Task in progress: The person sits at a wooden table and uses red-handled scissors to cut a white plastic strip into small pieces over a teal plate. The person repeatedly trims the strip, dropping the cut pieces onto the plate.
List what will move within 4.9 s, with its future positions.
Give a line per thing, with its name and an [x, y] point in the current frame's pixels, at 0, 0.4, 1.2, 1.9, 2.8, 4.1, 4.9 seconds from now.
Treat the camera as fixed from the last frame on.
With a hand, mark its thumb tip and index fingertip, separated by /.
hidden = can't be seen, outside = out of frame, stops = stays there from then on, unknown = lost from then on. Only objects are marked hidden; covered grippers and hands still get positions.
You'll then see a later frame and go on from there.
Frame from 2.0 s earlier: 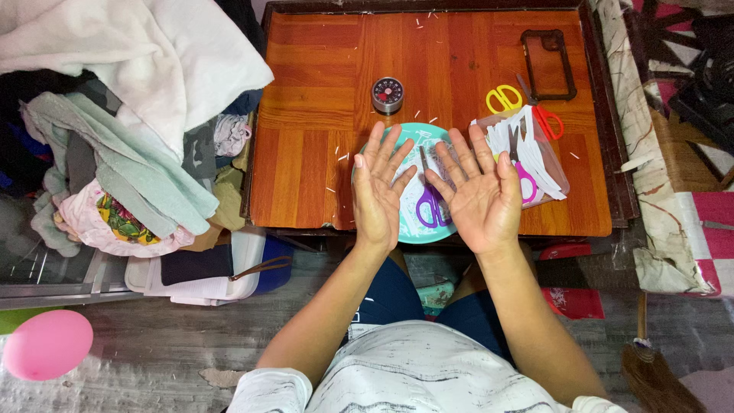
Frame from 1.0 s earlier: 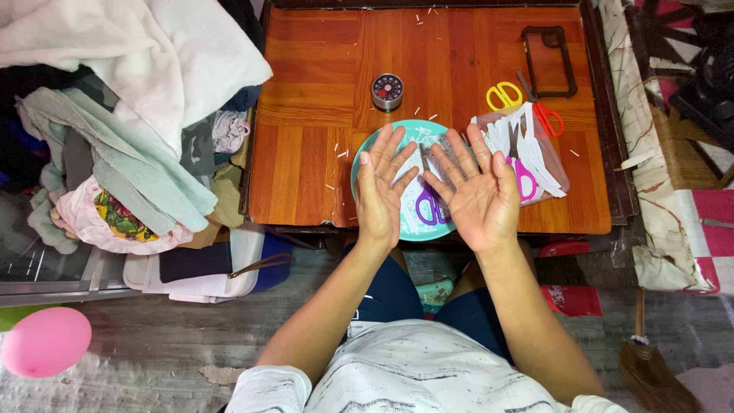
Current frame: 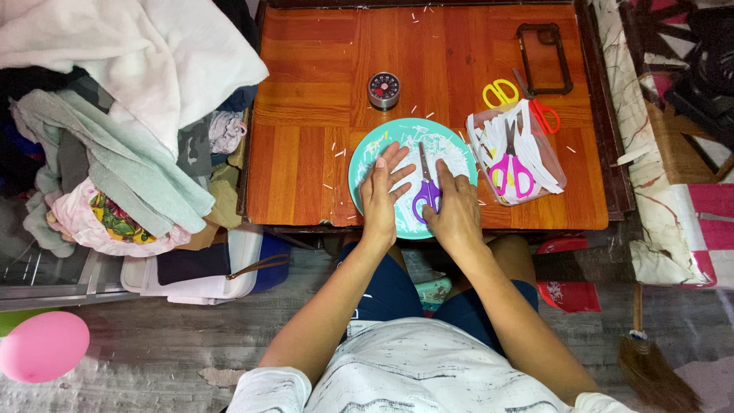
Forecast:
red-handled scissors: [534, 106] [534, 106] [534, 106] [543, 116] [452, 163] [433, 150] [463, 143]
purple-handled scissors: [427, 187] [434, 182] [511, 164] stops
white plastic strip: hidden hidden hidden hidden [393, 205] [412, 184] [430, 170]
left hand: [379, 158]/[396, 144] [393, 158]/[409, 147] [512, 97]/[517, 84] [498, 128]/[504, 118] [395, 207]/[405, 199] [422, 185]/[407, 130] [421, 175]/[422, 168]
right hand: [425, 212]/[444, 160] [437, 205]/[464, 145] [536, 148]/[550, 126] [549, 138]/[562, 137] [446, 193]/[440, 189] [429, 175]/[431, 162] [448, 177]/[443, 179]

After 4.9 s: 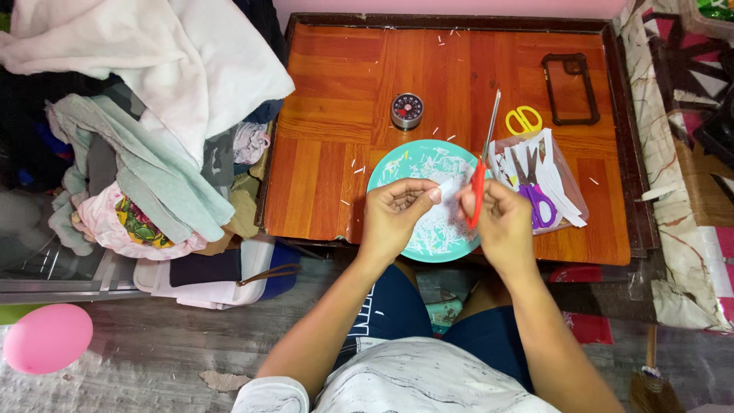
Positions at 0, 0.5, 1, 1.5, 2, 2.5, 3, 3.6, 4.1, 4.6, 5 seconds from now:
red-handled scissors: [482, 165] [454, 225] [452, 223] [449, 228] [452, 225] [450, 220] [451, 224] [453, 226] [453, 220] [450, 225] [449, 228]
right hand: [464, 197]/[459, 199] [438, 263]/[446, 254] [437, 251]/[448, 255] [435, 257]/[448, 259] [439, 253]/[450, 259] [437, 249]/[449, 256] [435, 251]/[451, 254] [440, 255]/[451, 257] [439, 248]/[454, 255] [435, 253]/[453, 256] [434, 257]/[453, 261]

